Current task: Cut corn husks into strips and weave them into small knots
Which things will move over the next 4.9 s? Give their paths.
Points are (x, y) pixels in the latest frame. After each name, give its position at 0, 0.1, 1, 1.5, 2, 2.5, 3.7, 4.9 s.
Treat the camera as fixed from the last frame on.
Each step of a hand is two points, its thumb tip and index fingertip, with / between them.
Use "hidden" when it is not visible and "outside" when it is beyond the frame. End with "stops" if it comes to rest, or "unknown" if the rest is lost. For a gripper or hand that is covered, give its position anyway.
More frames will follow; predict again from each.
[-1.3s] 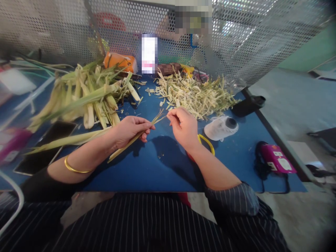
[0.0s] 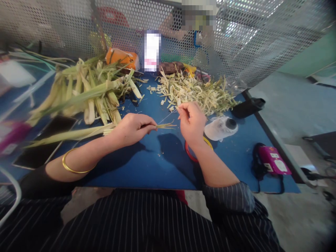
bundle of thin corn husk strips: (160, 127) (159, 122) (155, 115) (162, 139) (157, 115) (155, 115) (157, 119) (154, 131)
short piece of white thread: (167, 117) (166, 115) (156, 120) (160, 129) (151, 124) (152, 122) (152, 126) (155, 130)
left hand: (155, 126)/(156, 130) (154, 122)/(155, 126) (150, 118)/(152, 119) (153, 135)/(154, 139) (149, 119)/(151, 124) (149, 118)/(151, 121) (150, 122)/(151, 125) (150, 131)/(153, 136)
right hand: (181, 108)/(178, 113) (178, 110)/(175, 115) (162, 124)/(160, 127) (164, 121)/(163, 125) (156, 129)/(154, 133) (155, 133)/(151, 138) (154, 134)/(150, 139) (160, 128)/(157, 133)

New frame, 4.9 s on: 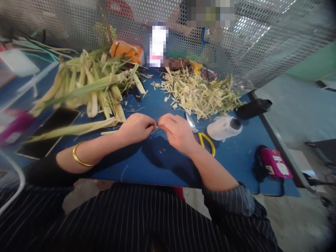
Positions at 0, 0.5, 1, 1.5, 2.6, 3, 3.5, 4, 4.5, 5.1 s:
bundle of thin corn husk strips: (157, 127) (139, 130) (136, 142) (143, 135) (143, 135) (144, 140) (144, 141) (144, 146) (144, 148) (144, 149)
short piece of white thread: (158, 126) (160, 118) (156, 122) (162, 121) (160, 117) (162, 121) (161, 122) stops
left hand: (153, 127)/(155, 132) (157, 113)/(157, 117) (159, 121)/(159, 123) (159, 119)/(161, 120) (159, 117)/(157, 114) (159, 122)/(161, 123) (159, 121)/(157, 123) (157, 125)/(157, 127) (161, 124)/(160, 125) (161, 128)/(161, 127)
right hand: (163, 125)/(159, 129) (164, 120)/(164, 124) (159, 126)/(157, 133) (167, 116)/(166, 117) (163, 119)/(163, 125) (165, 118)/(165, 123) (164, 124)/(165, 128) (165, 127)/(162, 131) (164, 127)/(163, 130) (163, 122)/(165, 125)

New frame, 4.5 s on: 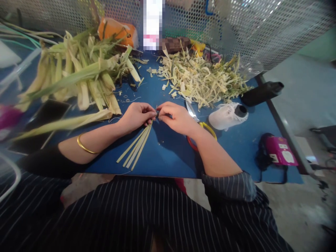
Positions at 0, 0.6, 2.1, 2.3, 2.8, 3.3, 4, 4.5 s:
bundle of thin corn husk strips: (141, 141) (141, 142) (141, 142) (141, 142) (141, 140) (143, 140) (143, 137) (139, 133)
right hand: (162, 117)/(161, 121) (161, 112)/(162, 115) (160, 116)/(161, 119) (158, 118)/(160, 120) (163, 111)/(161, 105) (159, 116)/(158, 111) (157, 116)/(157, 109) (157, 113)/(159, 108)

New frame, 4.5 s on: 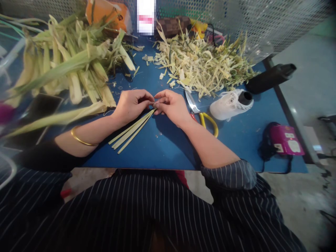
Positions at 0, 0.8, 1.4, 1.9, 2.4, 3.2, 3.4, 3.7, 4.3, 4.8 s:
bundle of thin corn husk strips: (136, 126) (135, 123) (132, 125) (132, 127) (133, 128) (132, 132) (132, 132) (131, 131) (133, 128) (133, 128)
short piece of white thread: (154, 104) (151, 100) (148, 101) (152, 102) (152, 103) (154, 108) (154, 108) (154, 105) (154, 104) (153, 111)
left hand: (151, 103)/(154, 103) (143, 95)/(141, 98) (147, 93)/(144, 98) (151, 99)/(148, 101) (152, 101)/(149, 103) (152, 112)/(154, 116) (153, 111)/(153, 116) (154, 106)/(154, 110) (153, 104)/(153, 103) (153, 108)/(149, 106)
right hand: (154, 105)/(156, 98) (159, 112)/(156, 112) (151, 109)/(154, 111) (155, 109)/(157, 113) (155, 106)/(157, 110) (154, 102)/(157, 107) (155, 101)/(155, 102) (158, 101)/(156, 97) (158, 105)/(158, 108) (155, 114)/(158, 116)

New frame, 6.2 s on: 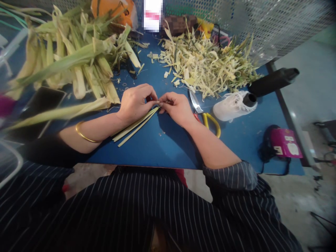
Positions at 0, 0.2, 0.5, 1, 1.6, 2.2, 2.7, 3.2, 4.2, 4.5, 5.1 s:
bundle of thin corn husk strips: (138, 124) (138, 123) (137, 121) (138, 121) (137, 125) (138, 124) (144, 121) (132, 116) (125, 111) (122, 112) (121, 110)
short piece of white thread: (159, 104) (158, 102) (158, 99) (157, 100) (157, 103) (157, 99) (161, 99) (156, 94) (147, 89) (145, 89) (144, 84)
left hand: (154, 102)/(155, 104) (155, 101)/(154, 102) (154, 99)/(151, 99) (155, 98)/(150, 98) (158, 100)/(152, 99) (157, 97)/(152, 97) (164, 105)/(161, 106) (157, 95)/(156, 98) (152, 84)/(147, 85) (150, 81)/(146, 84) (148, 79)/(146, 81)
right hand: (159, 104)/(159, 105) (160, 101)/(160, 104) (164, 99)/(164, 101) (160, 99)/(162, 102) (159, 103)/(160, 106) (157, 104)/(157, 98) (165, 93)/(164, 95) (159, 100)/(157, 104) (194, 122)/(199, 120) (202, 124)/(204, 119) (200, 126)/(192, 114)

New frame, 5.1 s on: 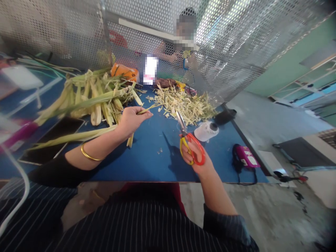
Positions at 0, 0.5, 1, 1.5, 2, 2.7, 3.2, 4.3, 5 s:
bundle of thin corn husk strips: (133, 133) (132, 135) (131, 138) (132, 138) (137, 128) (141, 133) (148, 134) (165, 109) (145, 110)
scissors with red and yellow handles: (185, 135) (174, 147) (164, 141) (163, 140) (173, 132) (172, 136) stops
left hand: (153, 114)/(151, 115) (152, 115)/(151, 115) (151, 116)/(150, 118) (150, 116)/(149, 118) (154, 116)/(149, 117) (155, 116)/(153, 119) (150, 114)/(158, 116) (163, 131)/(164, 135) (151, 117)/(156, 121)
right hand: (187, 143)/(181, 136) (191, 140)/(165, 150) (175, 133)/(153, 143) (171, 132)/(155, 142) (170, 137)/(175, 131) (157, 117)/(158, 123) (175, 113)/(173, 106) (160, 118)/(160, 121) (156, 129)/(153, 129)

